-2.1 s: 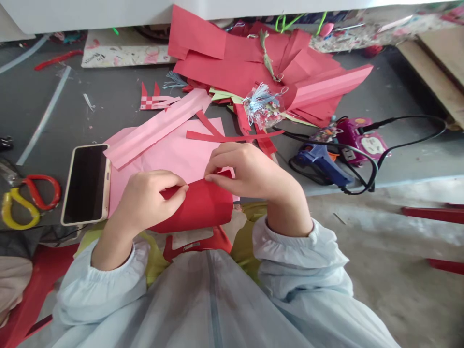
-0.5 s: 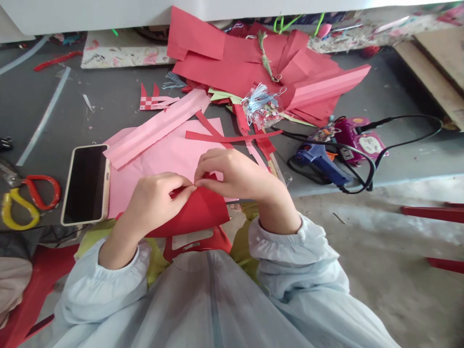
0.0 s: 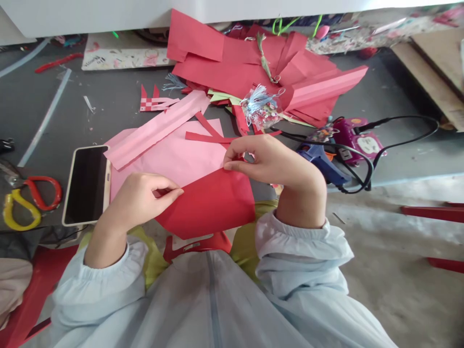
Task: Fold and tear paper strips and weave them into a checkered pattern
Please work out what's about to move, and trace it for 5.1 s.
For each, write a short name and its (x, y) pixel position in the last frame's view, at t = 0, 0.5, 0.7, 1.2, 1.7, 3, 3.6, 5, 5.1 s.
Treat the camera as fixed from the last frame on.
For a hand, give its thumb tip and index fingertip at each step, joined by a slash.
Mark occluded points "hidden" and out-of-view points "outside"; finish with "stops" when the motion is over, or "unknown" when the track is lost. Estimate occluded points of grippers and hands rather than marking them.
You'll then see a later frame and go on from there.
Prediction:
red paper sheet: (207, 204) (210, 188) (209, 184) (192, 181) (206, 211) (204, 205) stops
left hand: (179, 191)/(180, 195) (149, 167)/(147, 171) (133, 140)/(136, 148) (146, 142)/(141, 143) (190, 160)/(188, 158) (194, 177)/(188, 180) (194, 171)/(184, 180) (201, 178)/(192, 179) (201, 176)/(192, 180)
right hand: (226, 165)/(226, 170) (252, 146)/(255, 151) (258, 137)/(262, 145) (245, 148)/(250, 153) (212, 162)/(212, 174) (201, 183)/(206, 171) (188, 169)/(192, 164) (191, 176)/(195, 167) (191, 172)/(195, 166)

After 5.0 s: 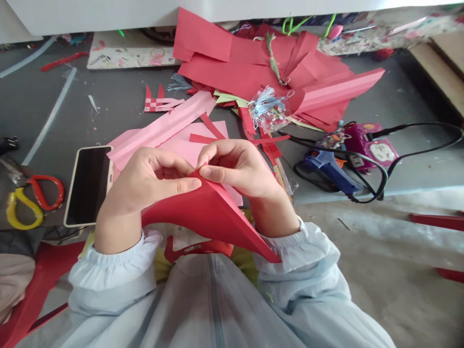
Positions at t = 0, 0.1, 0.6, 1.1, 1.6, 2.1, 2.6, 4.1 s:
long red paper strip: hidden hidden hidden hidden (230, 204) (234, 202) (232, 199) (225, 187)
left hand: (206, 184)/(196, 185) (206, 182)/(197, 186) (200, 176)/(195, 182) (201, 178)/(198, 179) (203, 178)/(195, 179) (201, 173)/(193, 177) (200, 178)/(193, 179) (201, 178)/(196, 177)
right hand: (197, 183)/(200, 172) (196, 180)/(200, 171) (195, 173)/(197, 168) (193, 178)/(200, 168) (195, 180)/(201, 169) (196, 175)/(202, 167) (193, 174)/(202, 171) (197, 180)/(207, 174)

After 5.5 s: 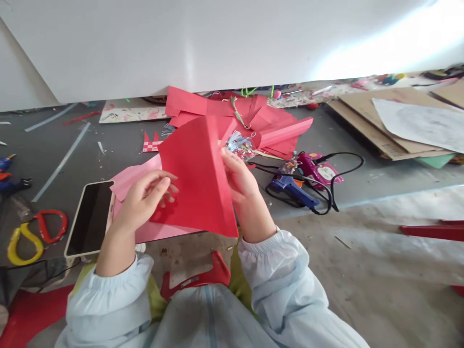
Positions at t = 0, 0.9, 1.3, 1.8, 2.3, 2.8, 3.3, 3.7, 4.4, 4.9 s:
red paper sheet: (196, 177) (189, 207) (188, 209) (188, 206) (185, 205) (183, 203) (182, 195) (178, 187) (178, 182) (173, 177)
long red paper strip: (221, 179) (196, 198) (195, 199) (193, 190) (189, 188) (188, 184) (190, 176) (185, 172) (188, 162) (181, 158)
left hand: (169, 178)/(173, 183) (186, 186)/(186, 203) (186, 188)/(185, 203) (183, 182)/(186, 202) (181, 182)/(180, 201) (177, 181)/(177, 200) (181, 185)/(178, 203) (183, 189)/(178, 204) (180, 184)/(179, 201) (177, 180)/(175, 198)
right hand: (216, 151)/(212, 157) (183, 187)/(189, 184) (183, 190)/(189, 186) (185, 181)/(190, 183) (183, 189)/(188, 187) (183, 192)/(188, 188) (186, 182)/(191, 185) (184, 190)/(191, 187) (187, 177)/(190, 182) (186, 179)/(188, 185)

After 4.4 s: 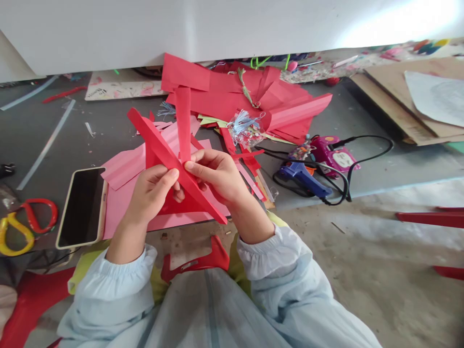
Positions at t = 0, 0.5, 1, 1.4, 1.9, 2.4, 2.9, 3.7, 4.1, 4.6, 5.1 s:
red paper sheet: (174, 169) (168, 163) (165, 163) (162, 160) (156, 155) (153, 156) (147, 152) (143, 148) (140, 144) (139, 143) (139, 139)
long red paper strip: (185, 145) (177, 141) (173, 144) (176, 128) (175, 139) (175, 143) (172, 134) (176, 144) (177, 156) (179, 152) (179, 153)
right hand: (184, 163)/(188, 170) (182, 166)/(185, 173) (180, 173)/(187, 172) (182, 165)/(187, 169) (181, 166)/(186, 171) (181, 175)/(188, 174) (180, 171)/(185, 173) (181, 163)/(184, 167) (179, 168)/(183, 173) stops

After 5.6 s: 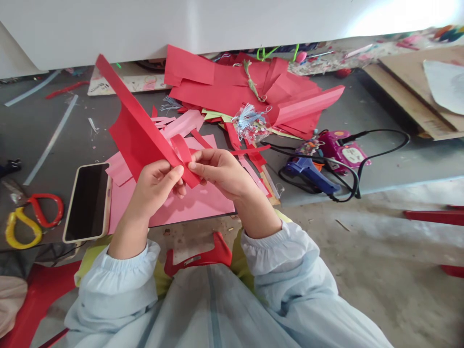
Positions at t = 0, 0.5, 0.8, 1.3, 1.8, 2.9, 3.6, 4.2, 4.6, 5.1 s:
red paper sheet: (139, 131) (139, 131) (141, 133) (138, 131) (139, 129) (133, 133) (145, 134) (170, 151) (173, 155) (173, 157)
long red paper strip: (180, 145) (184, 145) (185, 144) (187, 142) (185, 140) (193, 129) (213, 119) (242, 111) (252, 104) (253, 102)
left hand: (183, 169)/(178, 185) (183, 166)/(178, 183) (185, 169)/(182, 184) (184, 167)/(184, 181) (189, 170)/(188, 184) (183, 163)/(183, 176) (185, 162)/(183, 180) (198, 175)/(193, 184) (203, 191)/(196, 184) (201, 190)/(198, 185)
right hand: (184, 166)/(188, 168) (186, 159)/(189, 162) (182, 168)/(189, 168) (184, 166)/(192, 166) (183, 169)/(193, 171) (188, 166)/(199, 171) (213, 139)/(221, 150) (264, 116)/(260, 125) (267, 114)/(268, 126) (251, 129)/(252, 134)

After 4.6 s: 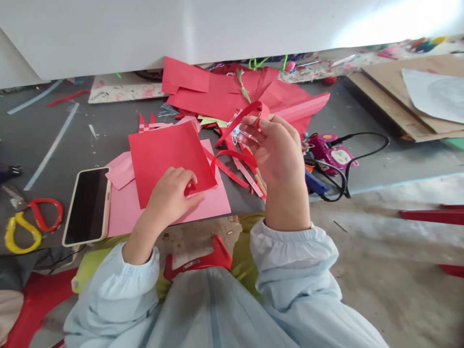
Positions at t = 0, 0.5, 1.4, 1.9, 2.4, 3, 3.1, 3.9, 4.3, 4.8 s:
red paper sheet: (171, 159) (171, 161) (171, 161) (171, 161) (171, 161) (169, 163) (169, 161) (218, 122) stops
long red paper strip: (244, 111) (244, 109) (236, 129) (230, 165) (217, 146) (217, 146) (217, 146) (217, 146) (217, 146) hidden
pleated pink paper: (121, 170) (121, 170) (121, 170) (121, 170) (121, 170) (121, 170) (121, 170) (144, 159) (147, 157) (167, 177)
left hand: (201, 194)/(194, 187) (199, 193)/(195, 187) (200, 193)/(197, 190) (199, 192)/(197, 189) (149, 172)/(145, 177) (141, 175)/(139, 184) (137, 173)/(137, 182) (136, 179)/(133, 174) (121, 172)/(125, 177) (149, 212)/(149, 227)
right hand: (257, 120)/(259, 131) (243, 134)/(245, 139) (239, 154)/(225, 151) (244, 180)/(255, 191) (230, 159)/(244, 170) (205, 165)/(210, 170) (207, 163)/(211, 168) (228, 142)/(227, 156) (222, 146)/(221, 159) (177, 163)/(182, 179)

